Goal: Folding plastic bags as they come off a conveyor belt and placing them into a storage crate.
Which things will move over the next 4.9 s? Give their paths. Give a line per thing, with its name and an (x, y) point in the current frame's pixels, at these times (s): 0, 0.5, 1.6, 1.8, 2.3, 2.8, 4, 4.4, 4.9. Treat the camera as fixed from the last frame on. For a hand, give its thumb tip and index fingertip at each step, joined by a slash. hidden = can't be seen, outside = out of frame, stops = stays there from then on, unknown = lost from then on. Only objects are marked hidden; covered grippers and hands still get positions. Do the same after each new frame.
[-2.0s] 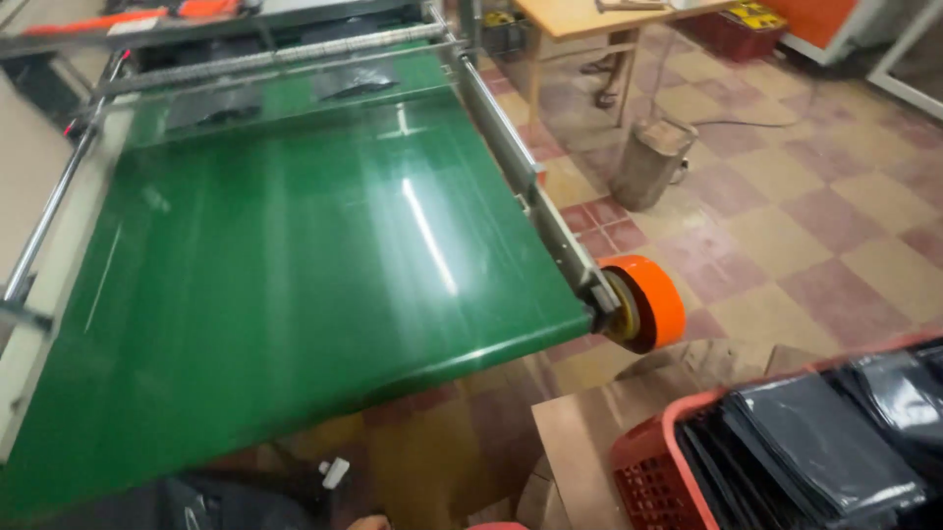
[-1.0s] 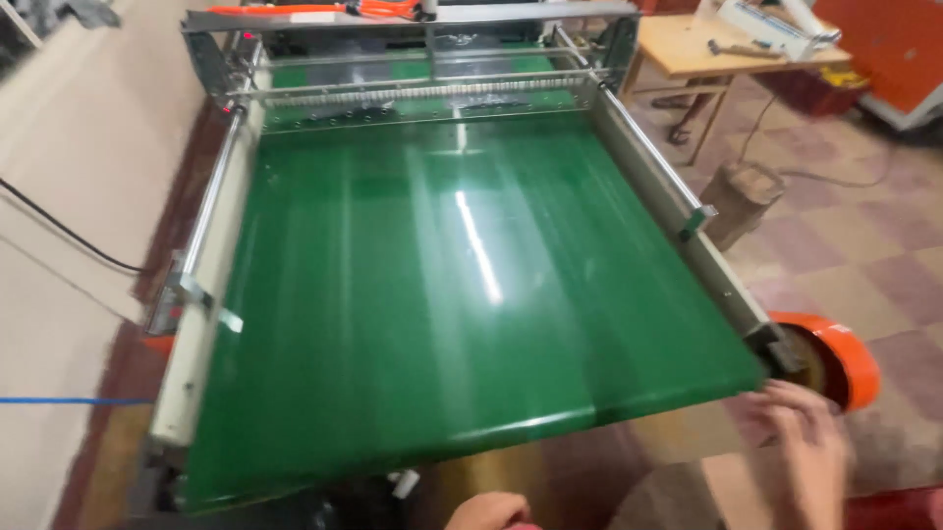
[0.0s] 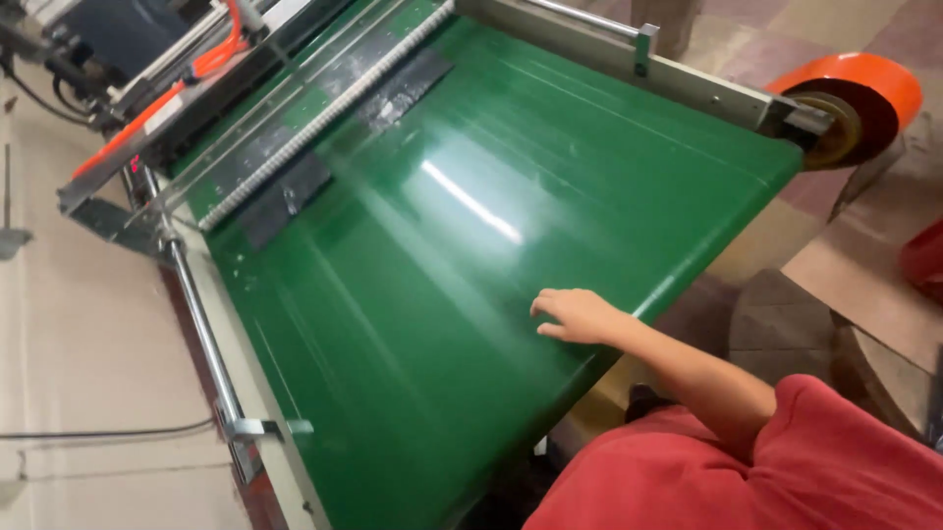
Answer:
black plastic bag: (395, 85) (395, 85) (553, 210) (549, 206) (548, 214) (547, 225) (561, 243) (570, 235) (581, 243)
right hand: (541, 330)/(539, 316) (620, 256)/(622, 242) (669, 209)/(678, 194) (664, 179)/(667, 152) (681, 185)/(662, 186) (561, 163)/(563, 147) (632, 217)/(620, 213) (554, 250)/(540, 217) (596, 304)/(572, 282)

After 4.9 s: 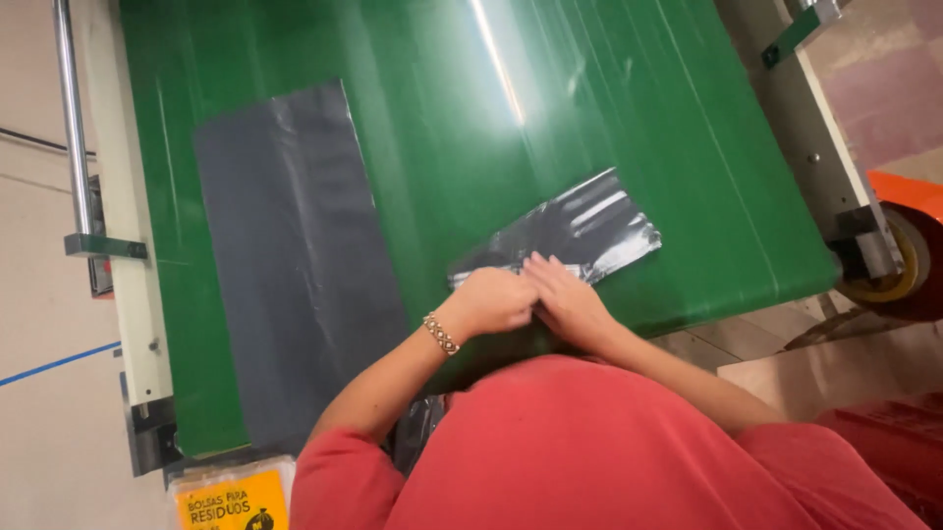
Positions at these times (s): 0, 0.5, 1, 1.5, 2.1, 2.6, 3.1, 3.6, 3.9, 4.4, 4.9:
black plastic bag: (560, 240) (594, 241) (585, 232) stops
black plastic bag: (299, 265) (299, 265) (299, 265) (303, 278) (278, 274) (300, 256) (327, 224) (298, 227) (302, 231) (325, 230) (308, 268)
left hand: (533, 298)/(525, 295) (557, 224)/(541, 221) (439, 389)/(411, 328) (288, 389)/(280, 381) (247, 420)/(248, 402) (186, 283)/(180, 271) (204, 213)/(194, 210) (226, 311)/(210, 302) (231, 308)/(215, 304) (320, 279)/(299, 239) (171, 250)/(237, 240)
right hand: (535, 307)/(524, 275) (611, 268)/(613, 259) (466, 368)/(438, 330) (366, 413)/(340, 365) (359, 383)/(355, 362) (359, 239)/(358, 226) (348, 155)/(357, 136) (378, 261)/(381, 229) (391, 252)/(389, 229) (333, 155)/(335, 110) (323, 234)/(308, 231)

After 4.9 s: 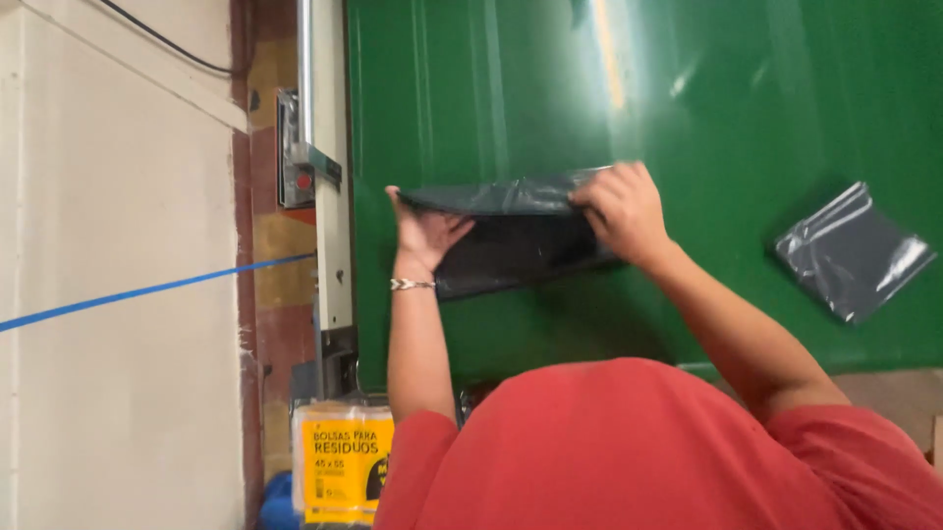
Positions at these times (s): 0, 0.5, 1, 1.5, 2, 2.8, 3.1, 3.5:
black plastic bag: (852, 253) (852, 253) (852, 253) (852, 253) (852, 253) (839, 242) (830, 247) (899, 317)
black plastic bag: (516, 233) (528, 238) (551, 273) (562, 237) (752, 280) (831, 231) (823, 238) (894, 303)
left hand: (396, 189)/(458, 191) (480, 299)/(465, 276) (544, 308)/(528, 313) (539, 232)/(515, 226) (734, 266)/(713, 255) (836, 211)/(811, 203) (820, 214)/(794, 194) (863, 304)/(916, 289)
right hand: (583, 201)/(575, 195) (602, 254)/(598, 259) (543, 327)/(529, 319) (579, 269)/(577, 258) (798, 287)/(828, 278) (884, 247)/outside (888, 254)/outside (909, 317)/outside

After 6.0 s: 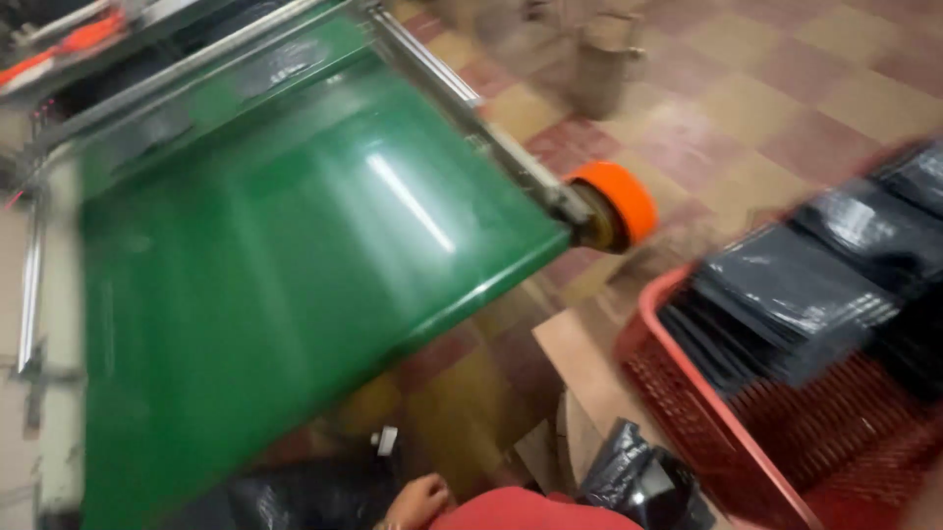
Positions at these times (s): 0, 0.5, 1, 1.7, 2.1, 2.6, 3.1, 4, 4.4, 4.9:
black plastic bag: (280, 66) (280, 66) (280, 66) (280, 66) (280, 66) (363, 252) (366, 250) (338, 242) (348, 251) (348, 253)
left hand: (447, 492)/(448, 494) (424, 489)/(430, 488) (280, 472)/(284, 468) (234, 458)/(242, 447) (284, 395)/(283, 377) (374, 308)/(372, 271) (380, 324)/(380, 283) (326, 337)/(336, 330) (289, 271)/(278, 286) (304, 256)/(284, 244)

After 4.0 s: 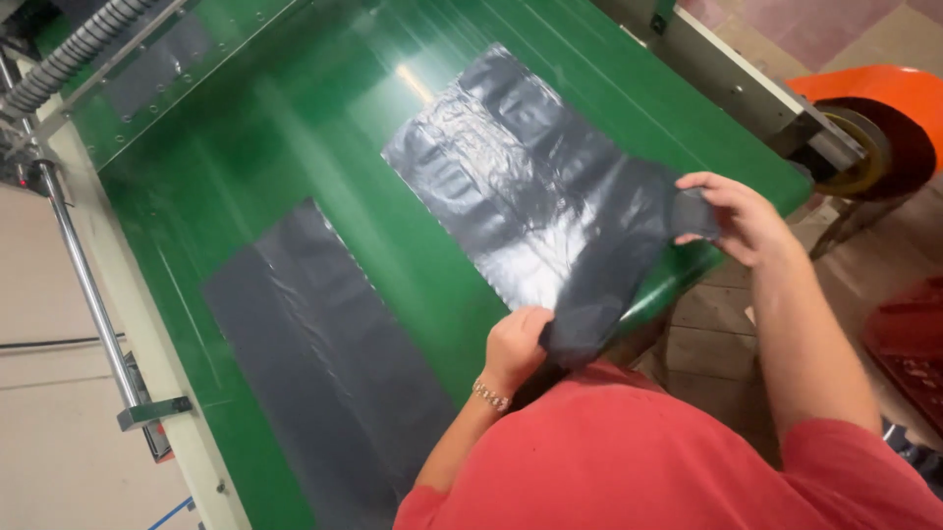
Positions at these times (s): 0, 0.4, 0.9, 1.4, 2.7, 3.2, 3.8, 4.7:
black plastic bag: (533, 203) (521, 206) (500, 202) (514, 208) (542, 208) (566, 231) (560, 222) (560, 222)
black plastic bag: (327, 375) (327, 375) (327, 375) (327, 375) (327, 375) (327, 375) (327, 375) (285, 339)
left hand: (537, 331)/(550, 321) (458, 244)/(446, 264) (456, 214)/(431, 202) (424, 223)/(471, 209) (521, 292)/(512, 285) (512, 222)/(530, 245) (500, 360)/(460, 324) (224, 412)/(216, 407)
right hand: (706, 198)/(677, 187) (582, 154)/(592, 137) (520, 140)/(546, 109) (546, 141)/(541, 134) (547, 278)/(520, 243) (603, 267)/(592, 269) (551, 330)/(544, 313) (363, 332)/(357, 326)

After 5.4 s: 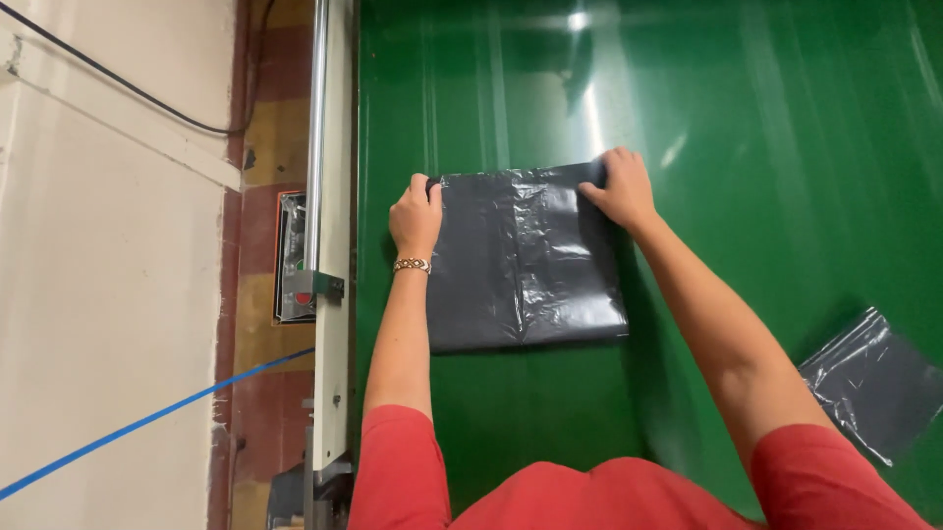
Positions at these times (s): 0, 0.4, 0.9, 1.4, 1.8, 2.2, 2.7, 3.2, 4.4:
black plastic bag: (875, 383) (875, 383) (875, 383) (875, 383) (875, 383) (875, 383) (875, 383) (875, 383) outside
black plastic bag: (523, 258) (517, 260) (509, 298) (523, 300) (550, 391) (557, 322) (675, 383) (877, 371) outside
left hand: (438, 187)/(427, 185) (471, 224)/(489, 238) (408, 278)/(405, 268) (468, 352)/(463, 356) (550, 375)/(550, 390) (534, 326)/(515, 323) (664, 402)/(646, 393) (875, 355)/(838, 343) outside
right hand: (582, 188)/(598, 168) (563, 189)/(571, 171) (593, 329)/(588, 326) (573, 354)/(561, 329) (570, 441)/(544, 430) (576, 345)/(568, 342) (693, 399)/(703, 381) (932, 405)/outside outside

